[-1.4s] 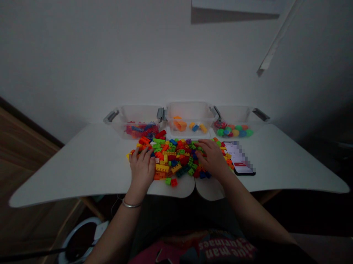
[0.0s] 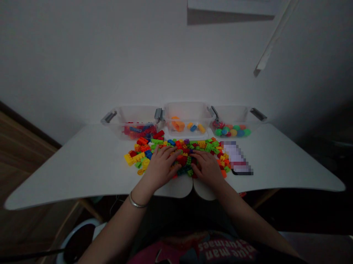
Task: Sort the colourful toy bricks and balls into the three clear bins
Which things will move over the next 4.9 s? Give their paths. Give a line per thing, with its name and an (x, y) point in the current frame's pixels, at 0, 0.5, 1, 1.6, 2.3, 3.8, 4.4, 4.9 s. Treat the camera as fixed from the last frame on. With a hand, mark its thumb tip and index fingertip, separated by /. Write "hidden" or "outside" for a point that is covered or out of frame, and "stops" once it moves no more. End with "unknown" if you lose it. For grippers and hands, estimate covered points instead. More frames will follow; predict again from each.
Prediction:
small lime green piece: hidden hidden (181, 142) (136, 119) hidden (139, 131) stops
small green piece: hidden hidden hidden hidden hidden (171, 145) (141, 119) (136, 125)
left hand: (179, 165)/(181, 152) (178, 151)/(182, 151) (176, 146)/(181, 143) (137, 122)/(136, 115) (143, 124)/(143, 120) (172, 147)/(172, 143) (143, 123)/(144, 119) (137, 123)/(141, 121)

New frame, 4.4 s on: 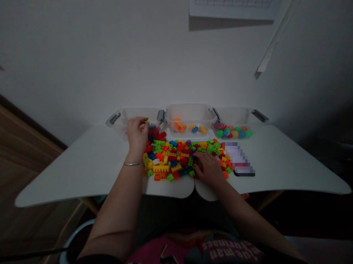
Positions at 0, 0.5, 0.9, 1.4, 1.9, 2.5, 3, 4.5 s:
small green piece: (146, 120) (141, 125) (137, 128) (131, 133) (125, 138) stops
yellow round-ended toy piece: hidden hidden hidden hidden hidden (149, 156) (139, 120) hidden
left hand: (147, 124)/(148, 120) (141, 124)/(145, 122) (143, 125)/(144, 126) (148, 131)/(149, 125) (147, 165)/(149, 156) (150, 163)/(152, 159) (142, 122)/(140, 113) (146, 125)/(145, 114)

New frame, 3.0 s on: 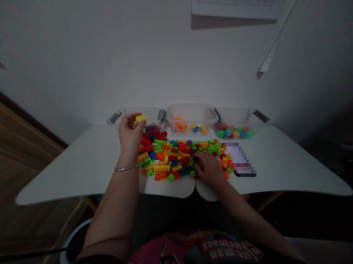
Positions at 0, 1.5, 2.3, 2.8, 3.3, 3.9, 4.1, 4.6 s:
yellow round-ended toy piece: (141, 119) hidden (145, 131) stops
yellow round-ended toy piece: hidden hidden hidden hidden (165, 154) (153, 116) (147, 115) hidden
left hand: (144, 121)/(141, 112) (147, 124)/(146, 113) (165, 160)/(166, 155) (166, 160)/(166, 157) (164, 156)/(168, 153) (152, 119)/(149, 106) (145, 117)/(147, 113) (145, 122)/(144, 125)

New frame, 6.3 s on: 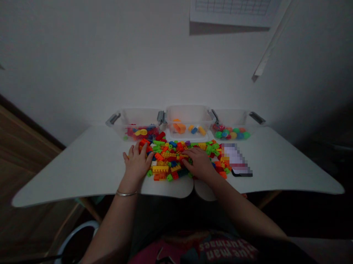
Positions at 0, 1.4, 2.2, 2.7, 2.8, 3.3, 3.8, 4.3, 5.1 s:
small red toy piece: hidden (180, 153) (227, 119) (225, 125) hidden hidden hidden hidden hidden
small purple piece: (188, 144) (188, 144) (188, 144) (188, 144) (188, 144) (188, 144) (188, 144) (188, 144) (200, 119)
left hand: (151, 153)/(146, 143) (149, 158)/(146, 150) (148, 156)/(149, 149) (150, 157)/(151, 152) (150, 157)/(152, 152) (151, 157)/(153, 153) (150, 157)/(153, 153) (159, 165)/(158, 154) (162, 165)/(161, 155)
right hand: (183, 159)/(182, 155) (181, 154)/(178, 152) (227, 120)/(224, 117) (226, 123)/(226, 127) (226, 123)/(226, 127) (232, 119)/(231, 115) (188, 143)/(186, 138) (187, 145)/(185, 143) (201, 119)/(197, 118)

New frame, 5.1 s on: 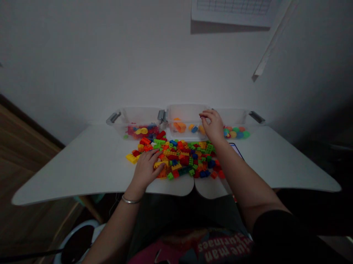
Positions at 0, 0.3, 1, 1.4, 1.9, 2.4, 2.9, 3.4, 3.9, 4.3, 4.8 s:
small purple piece: (201, 117) (200, 118) (200, 127) (200, 133) stops
yellow round-ended toy piece: hidden hidden hidden hidden hidden hidden (200, 150) (199, 148) (195, 156) (194, 156) (170, 137)
left hand: (163, 163)/(162, 153) (163, 162)/(162, 152) (163, 162)/(162, 153) (163, 161)/(162, 152) (164, 161)/(162, 152) (164, 161)/(162, 152) (164, 161)/(162, 152) (163, 161)/(163, 150) (180, 161)/(181, 150) (190, 158)/(194, 155) (167, 140)/(166, 136)
right hand: (202, 117)/(198, 116) (201, 118)/(197, 118) (201, 120)/(197, 121) (204, 125)/(200, 121) (202, 150)/(203, 151) (203, 148)/(202, 150) (203, 148)/(203, 149) (203, 147)/(204, 149) (198, 157)/(198, 156) (197, 155)/(196, 157) (192, 164)/(188, 156)

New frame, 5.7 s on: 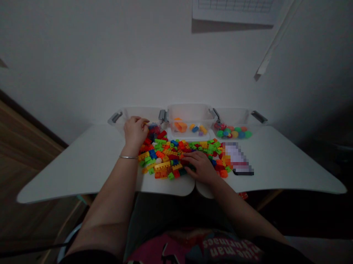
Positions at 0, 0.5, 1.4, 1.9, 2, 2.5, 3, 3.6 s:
long yellow brick: hidden hidden (173, 157) (167, 157) (169, 156) (179, 158) (185, 156) (188, 154)
left hand: (145, 125)/(148, 122) (151, 129)/(150, 118) (168, 167)/(168, 160) (169, 159)/(169, 154) (170, 158)/(171, 153) (179, 160)/(181, 147) (166, 151)/(164, 143) (148, 152)/(139, 146)
right hand: (186, 167)/(182, 160) (186, 166)/(182, 160) (187, 163)/(183, 158) (187, 162)/(183, 157) (188, 161)/(183, 156) (187, 161)/(181, 155) (189, 159)/(186, 154) (191, 157)/(189, 151)

